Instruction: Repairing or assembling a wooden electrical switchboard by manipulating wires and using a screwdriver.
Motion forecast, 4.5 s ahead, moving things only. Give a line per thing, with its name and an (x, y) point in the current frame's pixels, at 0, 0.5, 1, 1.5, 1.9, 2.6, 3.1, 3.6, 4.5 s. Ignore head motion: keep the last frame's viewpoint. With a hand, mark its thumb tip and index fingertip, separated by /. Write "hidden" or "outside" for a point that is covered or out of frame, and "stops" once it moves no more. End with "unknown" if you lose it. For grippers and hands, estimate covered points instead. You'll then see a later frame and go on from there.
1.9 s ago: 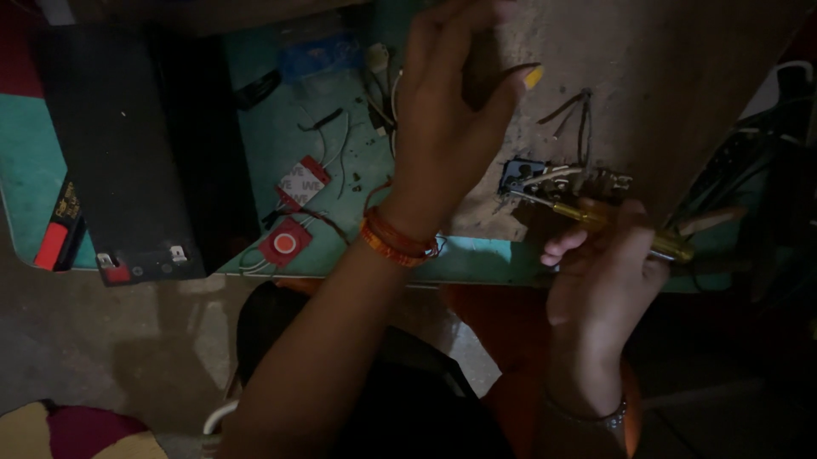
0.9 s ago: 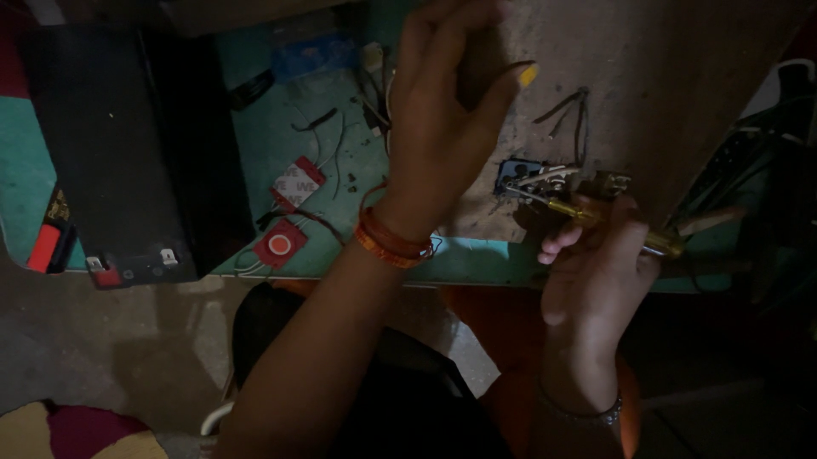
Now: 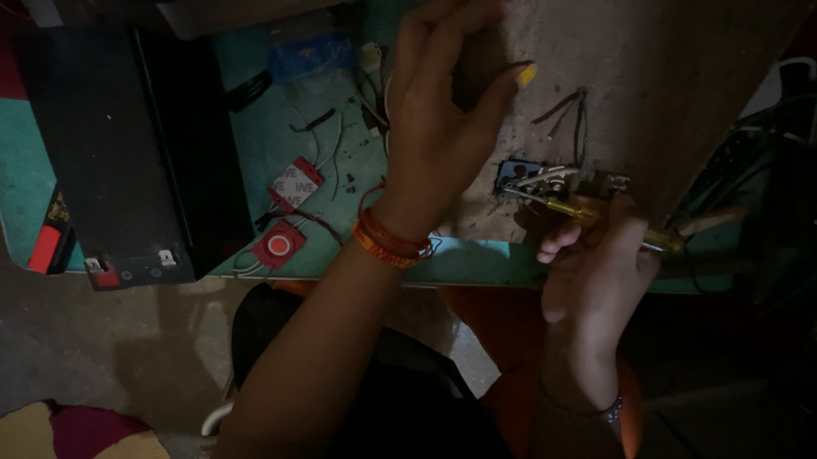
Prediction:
yellow-handled screwdriver: (587, 217) (585, 216) (584, 215) (581, 216) (563, 209) (679, 245) (571, 231) (562, 229) (566, 225)
right hand: (628, 196)/(592, 210) (628, 194)/(589, 210) (628, 195)/(591, 209) (625, 194)/(590, 211) (601, 199)/(569, 211) (727, 288)/(698, 270) (579, 237)/(581, 211) (557, 238)/(553, 204) (572, 247)/(561, 214)

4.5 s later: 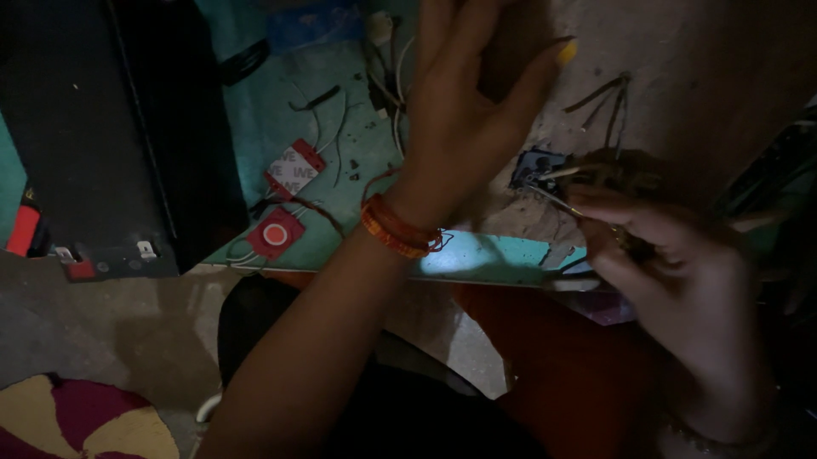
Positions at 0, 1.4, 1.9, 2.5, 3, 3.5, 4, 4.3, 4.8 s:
yellow-handled screwdriver: (592, 221) (578, 227) (568, 233) (549, 236) (543, 239) (545, 237) (567, 239) (579, 230) (578, 225)
right hand: (598, 245)/(588, 208) (571, 233)/(571, 198) (559, 234)/(560, 211) (540, 239)/(536, 223) (532, 236)/(538, 208) (538, 236)/(547, 206) (556, 244)/(560, 214) (572, 236)/(574, 206) (573, 238)/(569, 206)

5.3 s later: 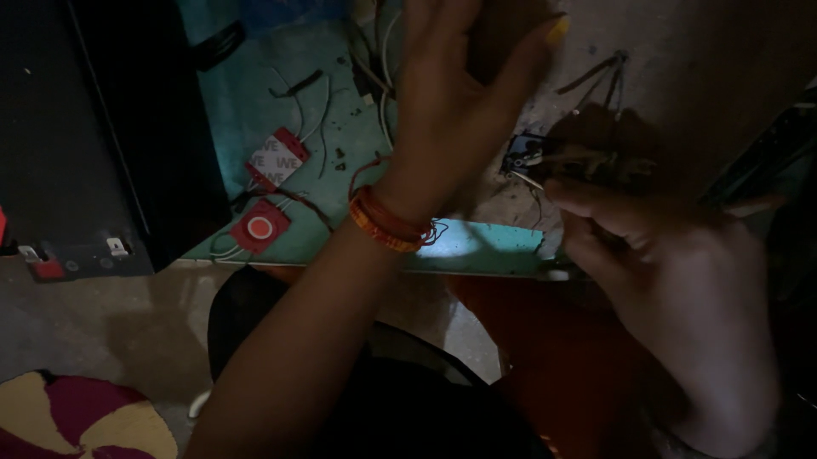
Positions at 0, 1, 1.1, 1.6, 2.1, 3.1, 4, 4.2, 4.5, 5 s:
yellow-handled screwdriver: (572, 210) (562, 212) (560, 213) (551, 212) (564, 220) (557, 216) (541, 220) (545, 211) stops
right hand: (563, 224)/(564, 198) (555, 216)/(559, 189) (554, 213)/(558, 188) (544, 211)/(545, 184) (557, 233)/(559, 198) (550, 224)/(551, 194) (530, 218)/(537, 196) (535, 226)/(544, 197) (540, 230)/(546, 195) (536, 223)/(542, 196)

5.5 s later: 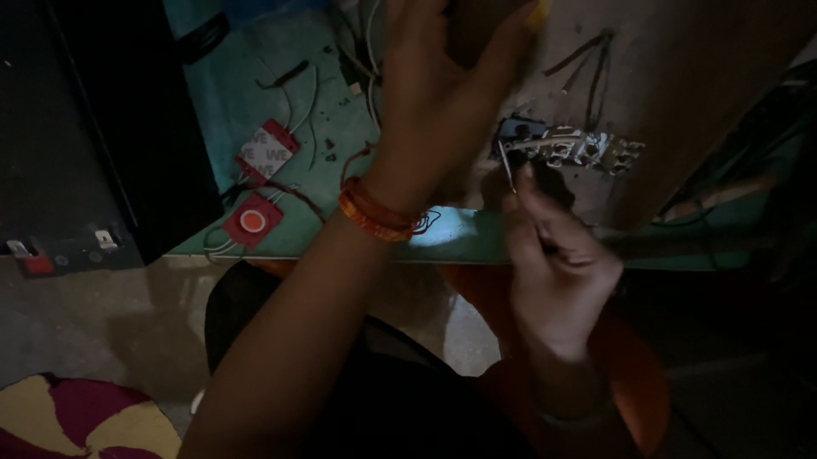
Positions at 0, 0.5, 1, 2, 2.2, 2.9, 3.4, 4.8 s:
yellow-handled screwdriver: (522, 207) (533, 204) (534, 206) (514, 206) (513, 207) (536, 207) (538, 200) (519, 205)
left hand: (520, 22)/outside (519, 23)/outside (519, 26)/outside (518, 24)/(496, 4) (521, 22)/outside (519, 19)/outside (520, 13)/outside (532, 16)/outside

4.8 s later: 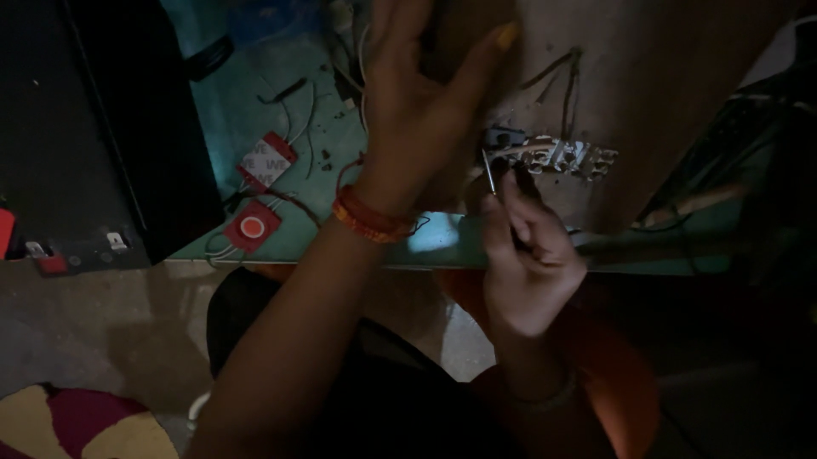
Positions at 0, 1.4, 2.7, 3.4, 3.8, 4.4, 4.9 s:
yellow-handled screwdriver: (500, 209) (503, 223) (511, 222) (522, 225) (521, 214) (513, 219) (511, 230)
left hand: (502, 37)/outside (485, 39)/(460, 13) (493, 34)/(469, 23) (490, 38)/(469, 18) (488, 38)/(467, 17) (490, 37)/(471, 18) (490, 34)/(475, 21)
right hand: (492, 209)/(505, 184) (500, 229)/(505, 204) (506, 223)/(512, 207) (508, 219)/(516, 197) (514, 219)/(520, 197) (503, 232)/(505, 209) (509, 236)/(518, 224)

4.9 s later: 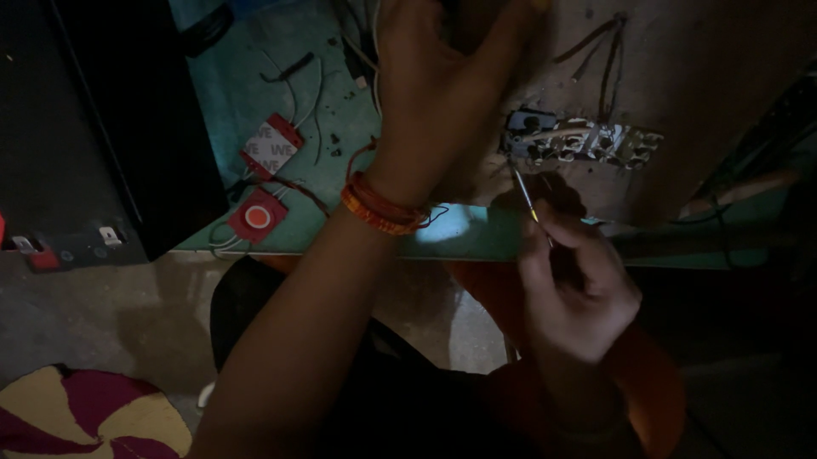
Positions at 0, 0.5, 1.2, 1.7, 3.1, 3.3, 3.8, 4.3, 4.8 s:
yellow-handled screwdriver: (539, 224) (567, 210) (570, 191) (561, 186) (567, 190) (570, 189) (566, 189) (574, 184) (584, 179)
right hand: (537, 231)/(547, 219) (560, 206)/(572, 186) (570, 190)/(568, 170) (557, 188)/(555, 169) (563, 189)/(562, 167) (571, 188)/(565, 167) (572, 189)/(569, 167) (581, 186)/(576, 167) (591, 182)/(583, 162)

